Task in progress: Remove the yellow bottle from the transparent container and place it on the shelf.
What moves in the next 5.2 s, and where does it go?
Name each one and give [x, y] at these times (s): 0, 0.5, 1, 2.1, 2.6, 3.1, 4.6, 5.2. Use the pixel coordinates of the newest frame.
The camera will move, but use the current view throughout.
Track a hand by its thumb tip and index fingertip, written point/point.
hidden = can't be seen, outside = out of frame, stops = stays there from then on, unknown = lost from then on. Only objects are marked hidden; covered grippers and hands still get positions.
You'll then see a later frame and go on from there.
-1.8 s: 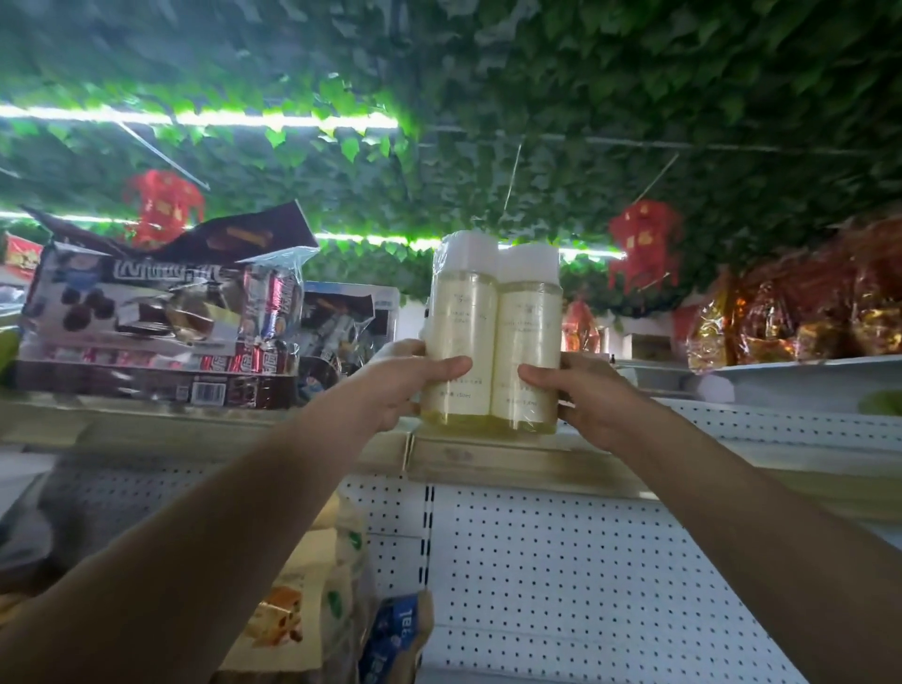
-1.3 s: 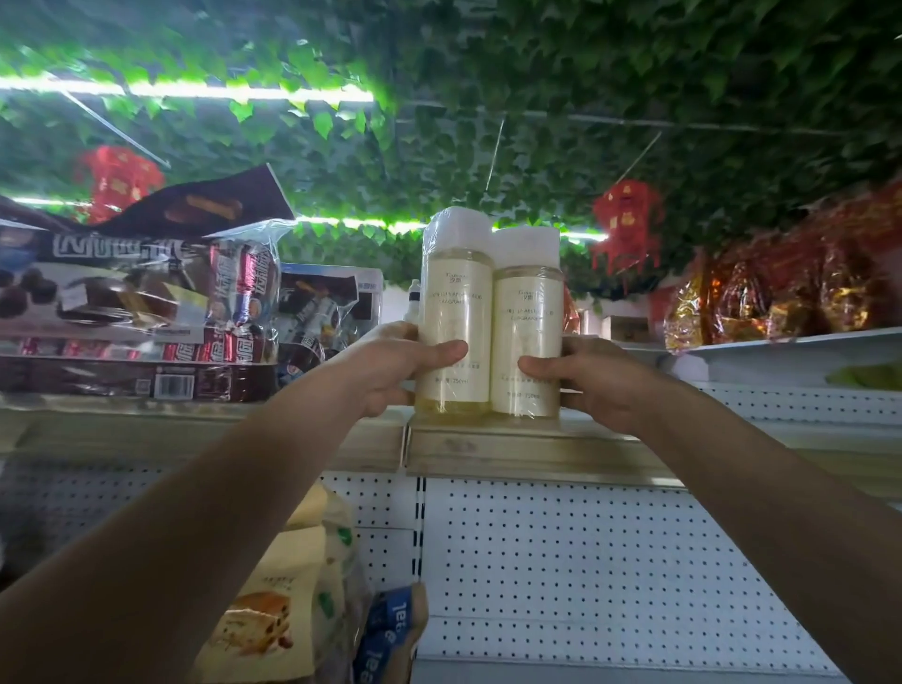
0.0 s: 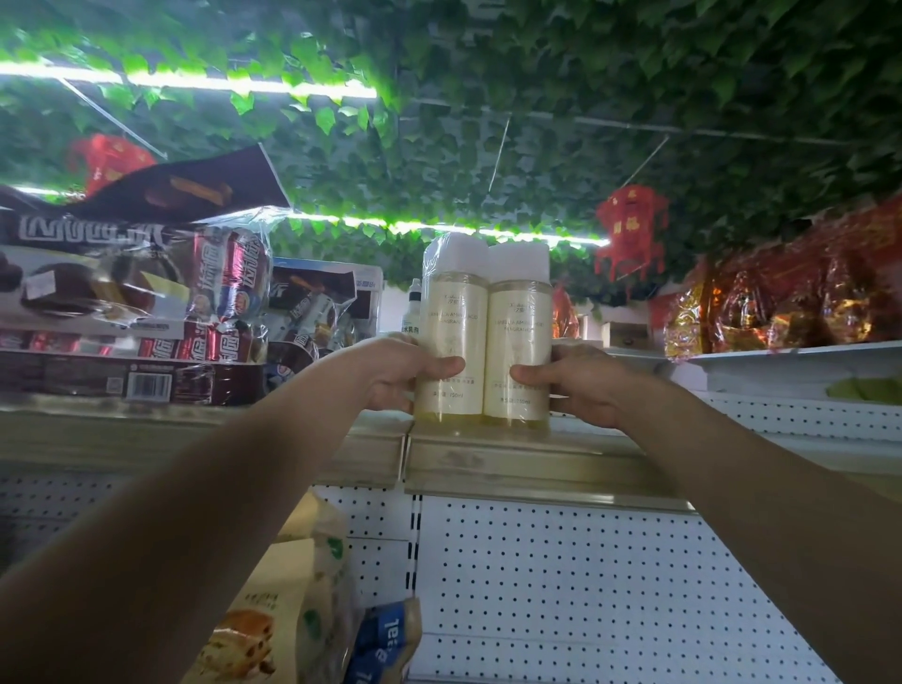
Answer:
left hand: [463, 374]/[457, 367] [473, 372]/[456, 368] [448, 325]/[409, 335] [351, 666]/[330, 665] outside unknown
right hand: [511, 379]/[509, 361] [510, 380]/[509, 365] [514, 366]/[535, 359] [443, 675]/[475, 640] outside unknown

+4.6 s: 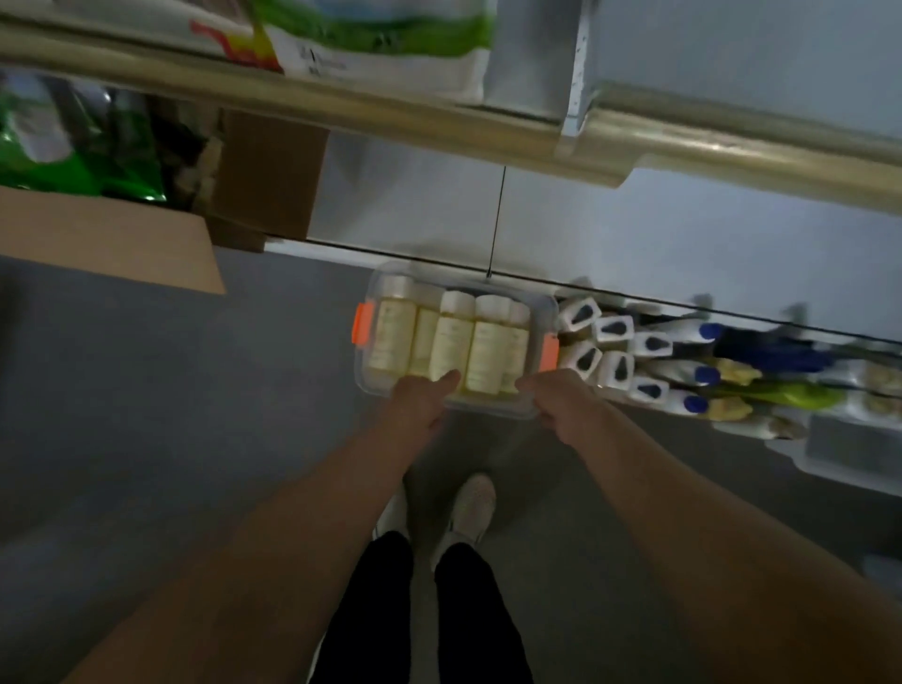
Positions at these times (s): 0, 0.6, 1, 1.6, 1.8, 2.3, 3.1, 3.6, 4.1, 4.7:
yellow bottle with white cap: [451, 340] [451, 340] [452, 341] [451, 343] [454, 343] [446, 380] [381, 229] hidden hidden hidden
yellow bottle with white cap: [488, 346] [488, 346] [489, 346] [488, 348] [493, 351] [502, 382] [610, 253] hidden hidden hidden
left hand: [457, 370]/[444, 385] [452, 360]/[423, 358] [461, 367]/[428, 358] [470, 374]/[428, 364] [478, 364]/[434, 363] [471, 380]/[444, 383] [408, 395]/[406, 357] unknown
right hand: [511, 384]/[526, 387] [476, 367]/[501, 365] [465, 365]/[494, 369] [461, 366]/[498, 365] [474, 367]/[496, 364] [486, 410]/[499, 401] [566, 426]/[567, 374] unknown

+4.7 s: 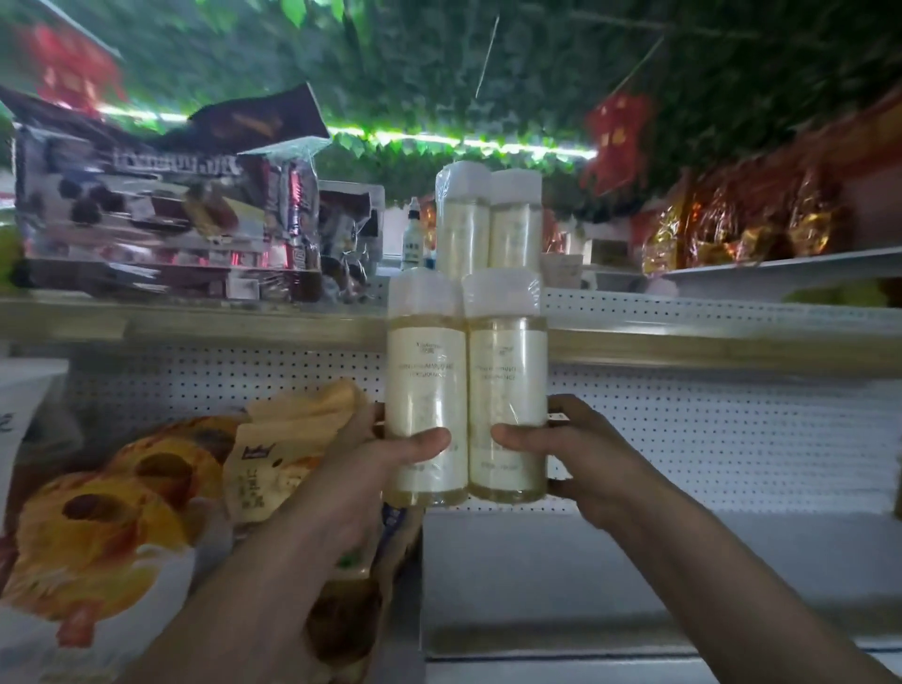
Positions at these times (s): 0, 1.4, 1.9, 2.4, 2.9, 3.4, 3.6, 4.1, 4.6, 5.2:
yellow bottle with white cap: [426, 389] [467, 229] [465, 229] [460, 229] [464, 238] stops
yellow bottle with white cap: [506, 386] [528, 231] [526, 233] [521, 232] [522, 242] stops
left hand: [454, 445]/[427, 404] [488, 268]/[467, 258] [488, 268]/[458, 259] [479, 274]/[456, 262] [496, 281]/[457, 269] [480, 284]/[457, 272] [493, 278]/[456, 274] [464, 253]/[419, 241] [427, 340]/[413, 343] [359, 562]/[359, 562]
right hand: [495, 437]/[518, 404] [517, 268]/[521, 259] [515, 269]/[521, 260] [510, 270]/[516, 262] [514, 282]/[518, 274] [516, 283]/[520, 277] [512, 282]/[520, 274] [525, 276]/[543, 268] [475, 363]/[502, 349] [411, 565]/[424, 556]

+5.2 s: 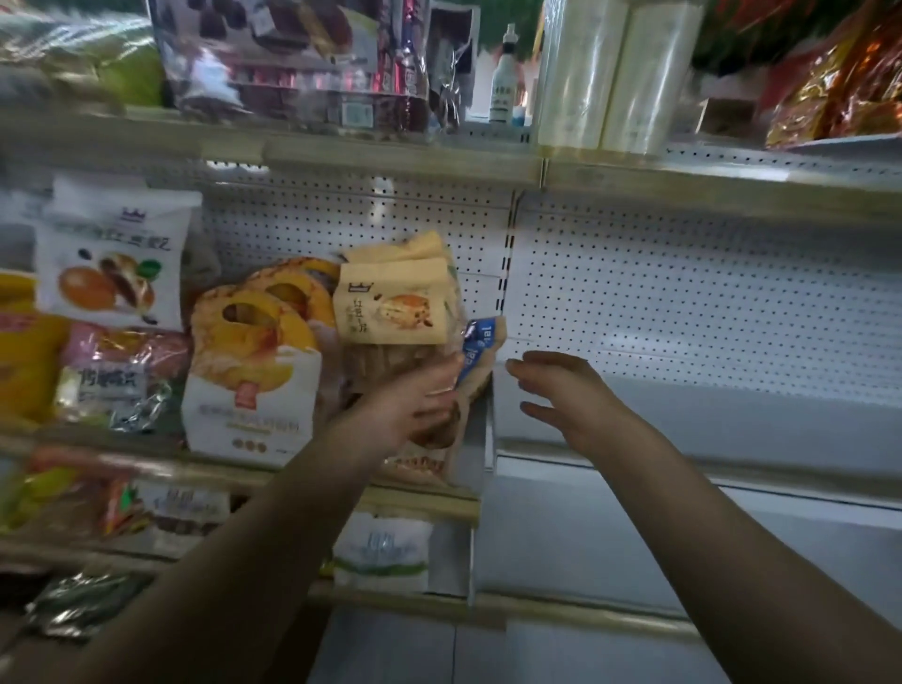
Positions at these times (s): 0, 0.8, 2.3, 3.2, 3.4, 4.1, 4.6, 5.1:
left hand: [465, 360]/[461, 365] [444, 626]/[428, 629] outside outside outside outside outside outside
right hand: [507, 368]/[517, 365] [478, 620]/[486, 615] outside outside outside outside outside outside

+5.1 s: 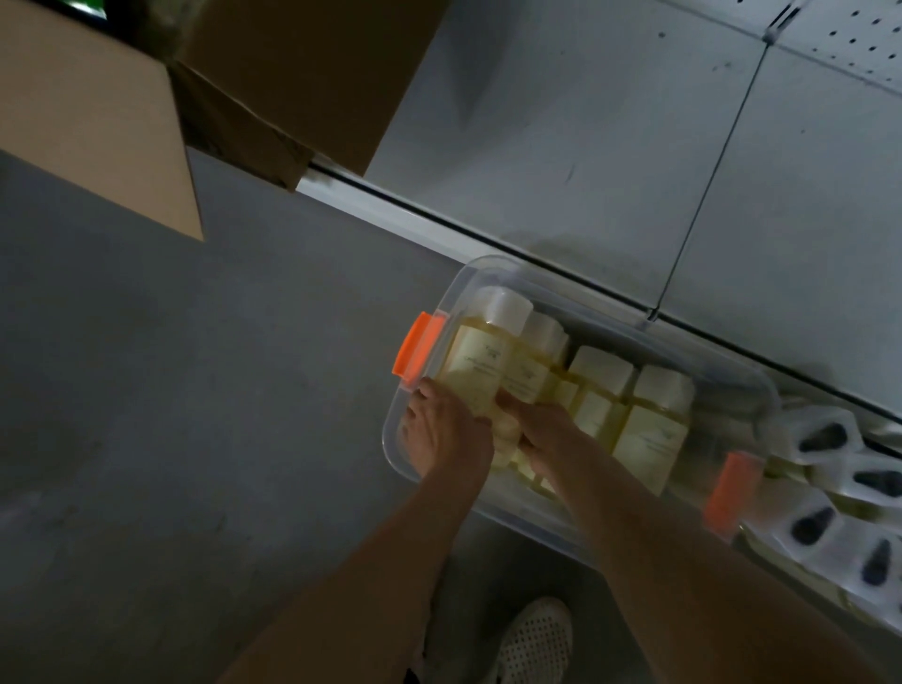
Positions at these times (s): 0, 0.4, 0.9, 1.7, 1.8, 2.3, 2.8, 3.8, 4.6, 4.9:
yellow bottle with white cap: [481, 361] [494, 371] [554, 451] hidden hidden hidden hidden hidden hidden hidden
yellow bottle with white cap: [526, 381] [539, 398] [651, 490] hidden hidden hidden hidden hidden hidden hidden
left hand: [481, 418]/[423, 381] [506, 427]/[439, 395] [601, 495]/[498, 459] unknown
right hand: [489, 397]/[497, 400] [493, 398]/[510, 414] [621, 490]/[623, 479] unknown

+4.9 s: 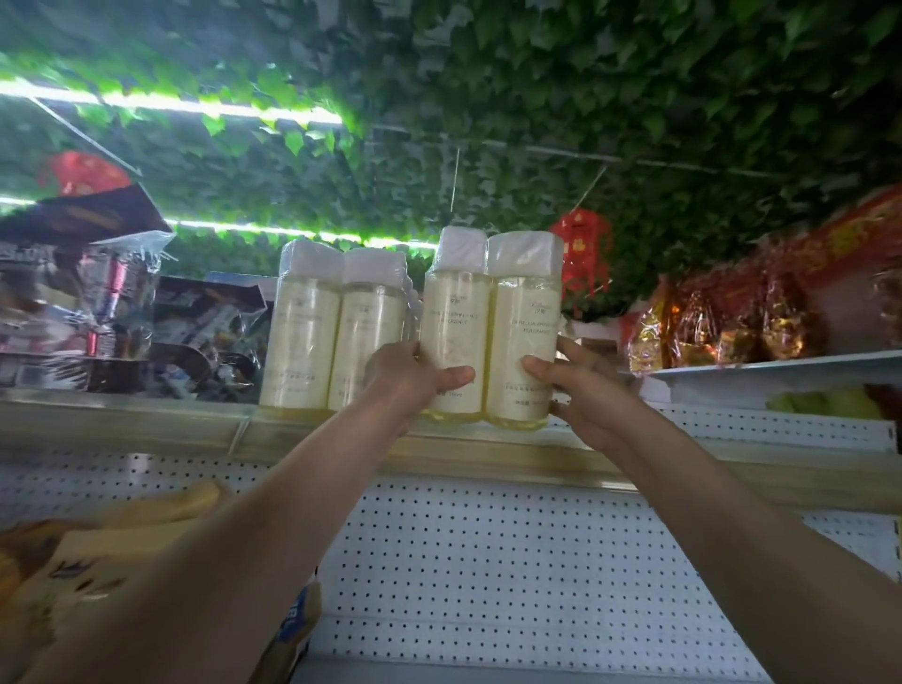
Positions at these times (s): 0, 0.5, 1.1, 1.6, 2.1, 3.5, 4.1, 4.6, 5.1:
yellow bottle with white cap: [454, 324] [448, 340] [446, 338] [431, 336] [427, 334] hidden hidden hidden hidden
yellow bottle with white cap: [523, 330] [512, 344] [508, 346] [491, 345] [492, 343] hidden hidden hidden hidden
left hand: [474, 374]/[442, 364] [465, 382]/[425, 379] [462, 379]/[420, 367] [443, 380]/[405, 348] [440, 388]/[396, 349] outside outside unknown
right hand: [520, 362]/[522, 334] [510, 373]/[510, 353] [507, 373]/[510, 356] [488, 372]/[491, 357] [490, 369]/[503, 363] outside outside outside unknown

